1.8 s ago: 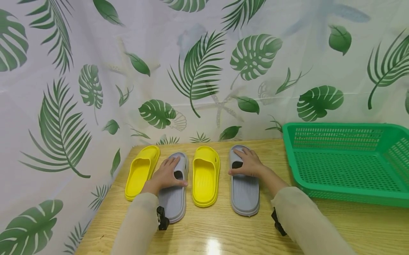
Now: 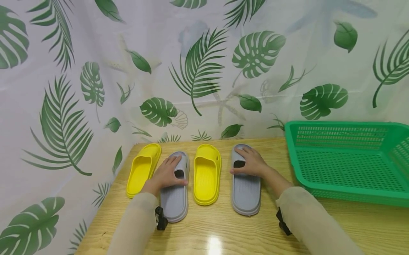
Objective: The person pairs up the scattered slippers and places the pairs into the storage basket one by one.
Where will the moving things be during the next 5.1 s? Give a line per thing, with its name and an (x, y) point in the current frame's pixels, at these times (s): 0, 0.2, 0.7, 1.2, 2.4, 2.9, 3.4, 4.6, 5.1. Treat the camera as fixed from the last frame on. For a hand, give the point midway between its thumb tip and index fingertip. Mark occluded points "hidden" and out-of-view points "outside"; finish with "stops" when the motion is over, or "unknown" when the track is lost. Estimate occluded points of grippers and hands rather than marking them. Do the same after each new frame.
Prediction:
gray slipper: (174, 185) (175, 185) (175, 187) (175, 189) (176, 193) (177, 196) (177, 199) (179, 203) (179, 202)
gray slipper: (246, 179) (246, 179) (246, 180) hidden (247, 184) (247, 186) (248, 188) (249, 191) (248, 191)
left hand: (193, 165) (193, 165) (192, 166) (192, 167) (190, 170) (189, 172) (188, 175) (190, 176) (192, 177)

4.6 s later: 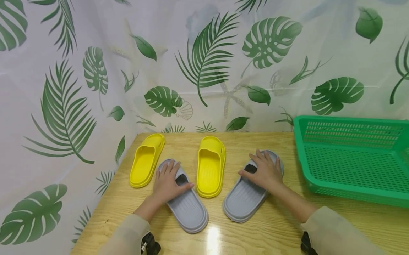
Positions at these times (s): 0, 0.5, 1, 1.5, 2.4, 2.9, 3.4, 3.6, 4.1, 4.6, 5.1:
gray slipper: (182, 196) (182, 195) (183, 197) (184, 200) (184, 204) (185, 204) (185, 205) (185, 206) (185, 206) (185, 208) (184, 210)
gray slipper: (253, 186) (253, 186) (254, 188) (255, 190) (255, 192) (255, 192) (255, 193) (255, 195) (257, 197) (260, 200) (265, 204)
left hand: (194, 169) (196, 170) (196, 173) (196, 175) (196, 177) (194, 179) (190, 187) (190, 190) (188, 196) stops
right hand: (249, 160) (246, 165) (247, 167) (247, 168) (249, 170) (253, 176) (257, 182) (259, 185) (261, 188) (263, 192) (268, 197)

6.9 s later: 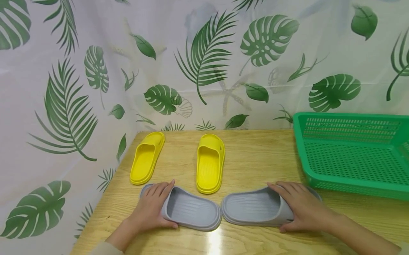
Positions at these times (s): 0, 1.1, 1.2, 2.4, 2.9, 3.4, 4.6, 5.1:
gray slipper: (181, 207) (180, 207) (181, 207) (182, 207) (181, 204) (177, 203) (182, 203) (185, 199)
gray slipper: (271, 205) (274, 209) (274, 209) (276, 211) (278, 208) (281, 209) (288, 209) (294, 207)
right hand: (272, 199) (279, 203) (279, 203) (281, 205) (283, 203) (286, 203) (296, 204) (303, 201)

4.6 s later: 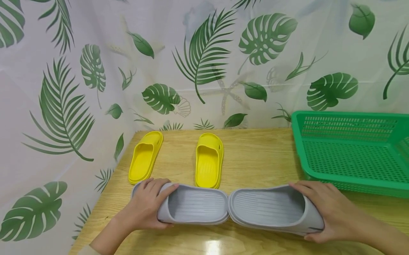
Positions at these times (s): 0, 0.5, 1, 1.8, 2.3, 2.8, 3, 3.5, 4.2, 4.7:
gray slipper: (181, 203) (184, 199) (193, 195) (203, 187) (210, 184) (215, 184) (216, 185) (220, 185) (221, 184) (224, 183)
gray slipper: (287, 208) (293, 205) (298, 200) (300, 191) (300, 187) (296, 184) (294, 184) (290, 182) (286, 181) (282, 180)
left hand: (184, 199) (189, 195) (196, 190) (205, 183) (212, 180) (217, 180) (218, 181) (221, 180) (224, 179) (227, 179)
right hand: (295, 203) (302, 200) (303, 196) (304, 187) (303, 182) (299, 181) (296, 181) (293, 178) (289, 177) (286, 177)

